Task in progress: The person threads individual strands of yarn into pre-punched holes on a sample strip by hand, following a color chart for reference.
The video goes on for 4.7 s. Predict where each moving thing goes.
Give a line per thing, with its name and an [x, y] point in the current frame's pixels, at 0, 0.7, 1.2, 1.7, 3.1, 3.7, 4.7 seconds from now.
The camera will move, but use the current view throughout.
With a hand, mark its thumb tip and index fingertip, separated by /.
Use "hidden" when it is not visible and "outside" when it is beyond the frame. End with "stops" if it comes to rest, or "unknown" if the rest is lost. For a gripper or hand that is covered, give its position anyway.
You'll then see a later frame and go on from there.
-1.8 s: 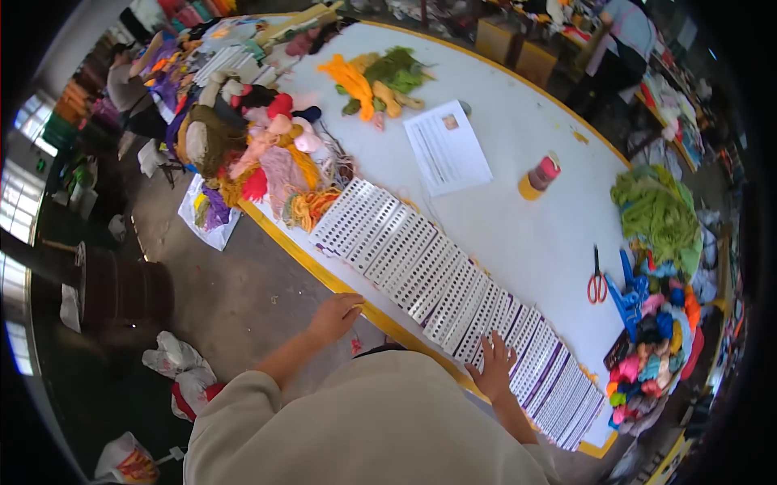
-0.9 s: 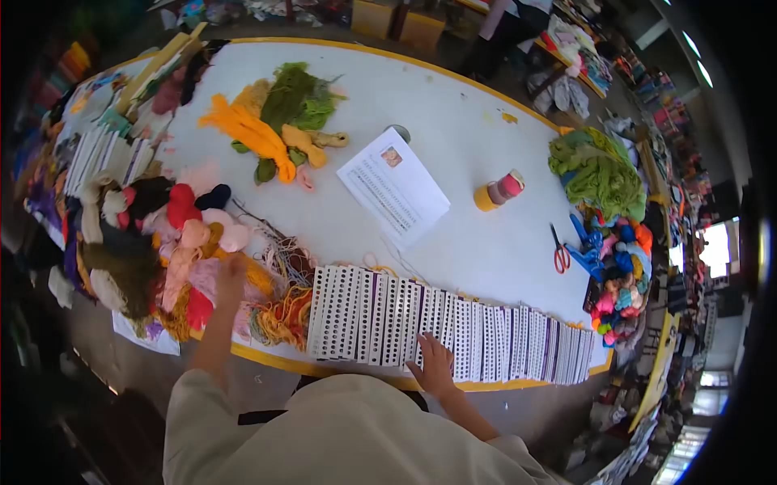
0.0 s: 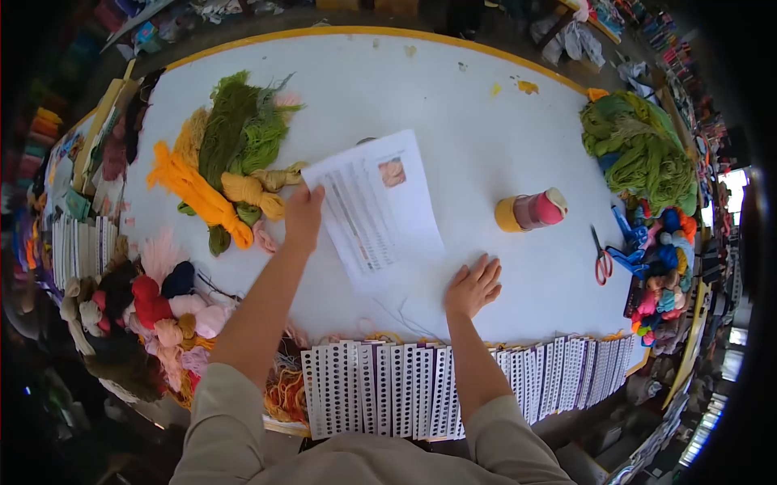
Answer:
printed color chart sheet: [374, 209] [365, 192] [359, 182] [406, 180] [405, 201] stops
left hand: [322, 188]/[321, 193] [309, 223]/[293, 204] [328, 195]/[328, 195] [371, 170]/[374, 168] [302, 320]/[299, 295] stops

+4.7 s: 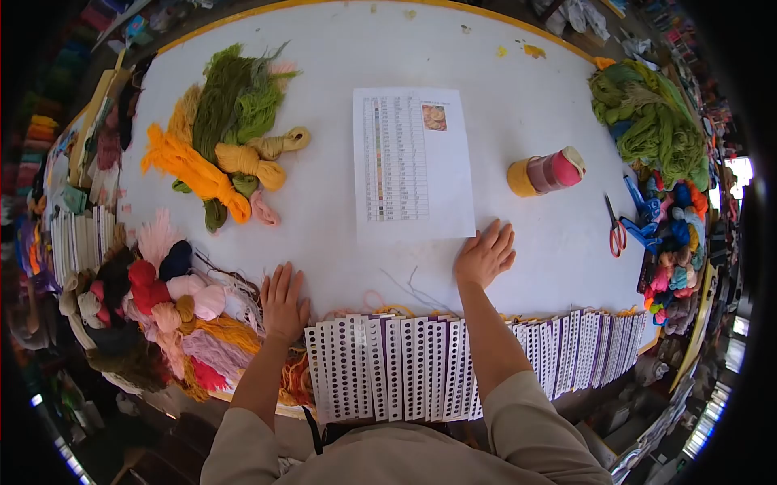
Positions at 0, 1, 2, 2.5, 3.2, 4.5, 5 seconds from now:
peach yarn skein: [168, 330] [168, 330] [162, 334] [169, 434] [210, 455] [238, 475] [231, 474]
left hand: [305, 302]/[299, 274] [301, 301]/[294, 275] [168, 355]/[153, 343] [177, 440]/[146, 400] [205, 455]/[173, 426] outside outside
right hand: [480, 234]/[500, 223] [480, 231]/[502, 219] [306, 449]/[292, 435] [180, 463]/[155, 452] [210, 463]/[209, 461] [251, 465]/[250, 460] [251, 478]/[244, 464]

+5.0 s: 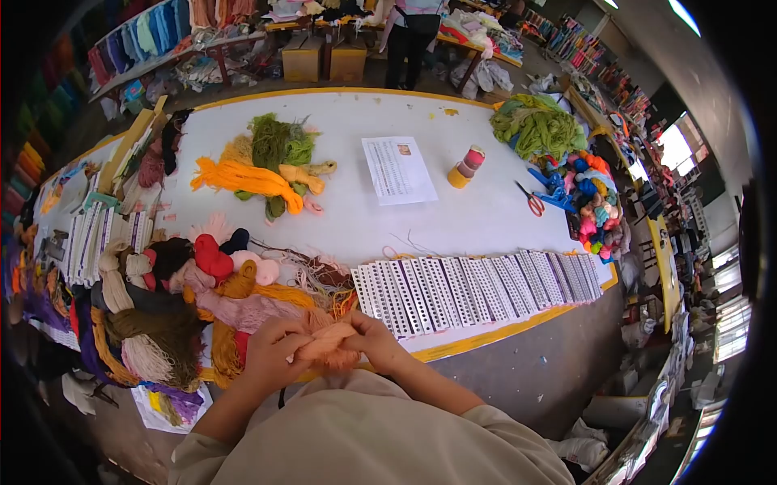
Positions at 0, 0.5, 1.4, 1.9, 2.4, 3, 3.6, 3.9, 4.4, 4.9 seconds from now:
peach yarn skein: [325, 342] [307, 348] [364, 384] [331, 386] [213, 329] [251, 309] [294, 320] [295, 322] [297, 322] [309, 297]
left hand: [311, 356]/[307, 339] [287, 331]/[285, 321] outside/[307, 472] outside/[318, 473] [179, 412]/[235, 399] [217, 281]/[264, 262] [311, 304]/[329, 295] [285, 294]/[327, 286] [316, 305]/[335, 290] [341, 285]/[354, 280]
right hand: [344, 343]/[337, 329] [330, 362]/[300, 340] [457, 470]/[388, 448] outside/[451, 484] [320, 285]/[305, 264] [296, 354]/[296, 336] [329, 315]/[327, 316] [341, 298]/[338, 300] [328, 313]/[326, 313] [364, 294]/[360, 299]

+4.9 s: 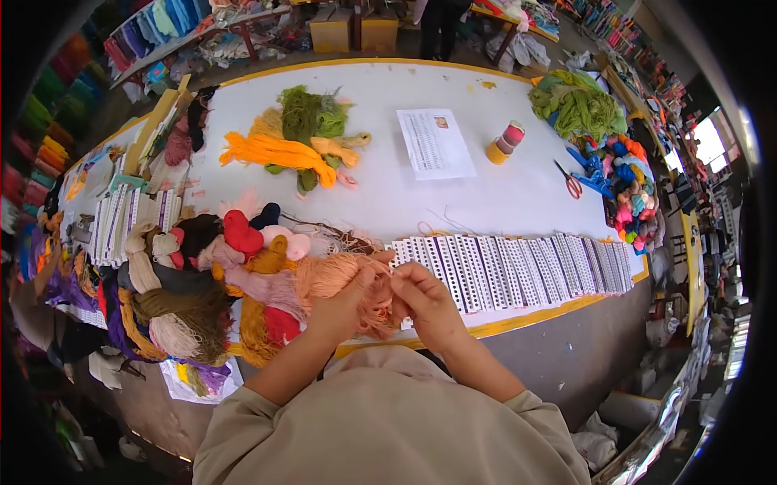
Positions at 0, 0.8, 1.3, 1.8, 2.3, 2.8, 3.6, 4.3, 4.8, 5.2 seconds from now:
peach yarn skein: [340, 281] [309, 263] [334, 263] [341, 250] [341, 256] [319, 244] [351, 260] [344, 281] [342, 288] [343, 291]
peach yarn strand: [392, 273] [457, 271] [452, 261] [443, 262] [432, 265] [327, 234] [317, 228] stops
left hand: [374, 271]/[388, 265] [326, 248]/[333, 254] [387, 246]/[387, 248] [391, 247]/[398, 249] [383, 248]/[375, 243] [287, 205]/[285, 208] [384, 243]/[405, 233] [378, 268]/[395, 257] [378, 272]/[397, 263] [379, 274]/[399, 269]
right hand: [398, 280]/[393, 286] [481, 233]/[475, 233] [396, 242]/[396, 240] [399, 247]/[395, 243] [400, 245]/[398, 245] [400, 245]/[400, 242] [402, 253]/[403, 253] [401, 274]/[399, 276] [396, 285]/[397, 285] [396, 292]/[396, 290]

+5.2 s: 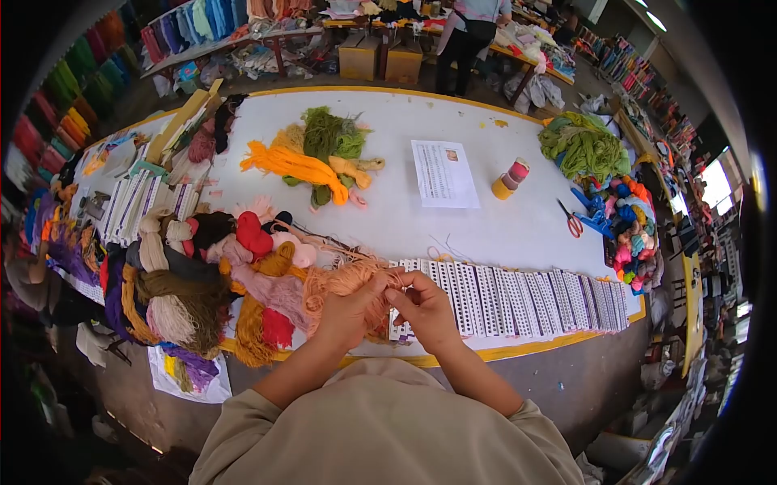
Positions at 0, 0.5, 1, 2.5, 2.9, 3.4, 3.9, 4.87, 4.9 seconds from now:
peach yarn skein: [344, 286] [338, 294] [332, 302] [343, 273] [350, 264] [355, 259] [356, 254] [322, 245] [323, 248]
peach yarn strand: hidden hidden [386, 290] [492, 282] [491, 282] [482, 287] [479, 286] [329, 265] [327, 264]
left hand: [378, 274]/[397, 272] [365, 281]/[396, 281] [360, 288]/[389, 286] [397, 269]/[394, 273] [401, 266]/[401, 267] [402, 264]/[409, 265] [399, 255]/[397, 255] [288, 210]/[293, 213] [287, 210]/[291, 213]
right hand: [392, 292]/[392, 291] [393, 298]/[392, 299] [384, 310]/[385, 308] [411, 257]/[411, 258] [407, 262]/[405, 262] stops

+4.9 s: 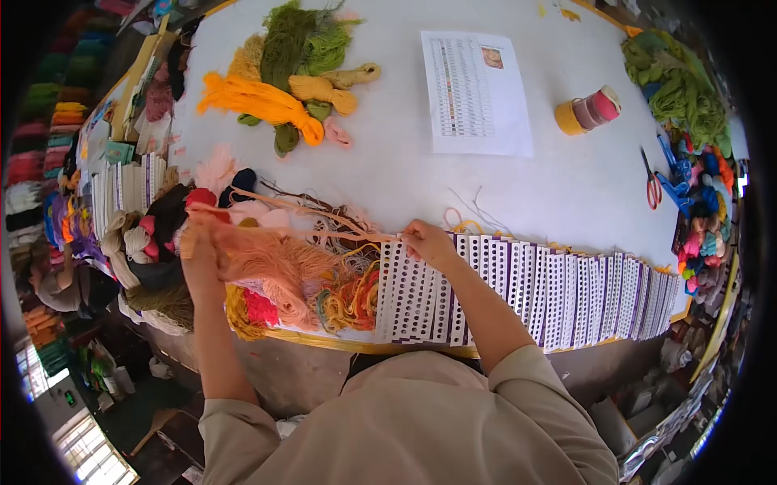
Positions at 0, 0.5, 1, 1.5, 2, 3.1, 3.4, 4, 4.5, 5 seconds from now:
peach yarn skein: [263, 261] [270, 333] [245, 385] [240, 392] [257, 408] [271, 275] [320, 252] [326, 247] [329, 248] [285, 259]
peach yarn strand: [303, 234] [297, 209] stops
peach yarn strand: hidden hidden hidden [301, 397] [315, 414] [563, 284] [515, 240] [507, 238] [498, 245] [329, 220]
left hand: [201, 224]/[209, 225] [303, 331]/[345, 297] [267, 397]/[322, 376] [266, 393]/[304, 380] [289, 435]/[335, 387] [313, 248]/[329, 248] [403, 237]/[394, 242] [394, 237]/[395, 239] [401, 245]/[400, 250] [247, 223]/[251, 213]
right hand: [405, 238]/[407, 241] [336, 339]/[334, 327] [308, 401]/[310, 393] [317, 415]/[314, 409] [312, 427]/[310, 419] [527, 245]/[521, 242] [418, 236]/[421, 234] stops

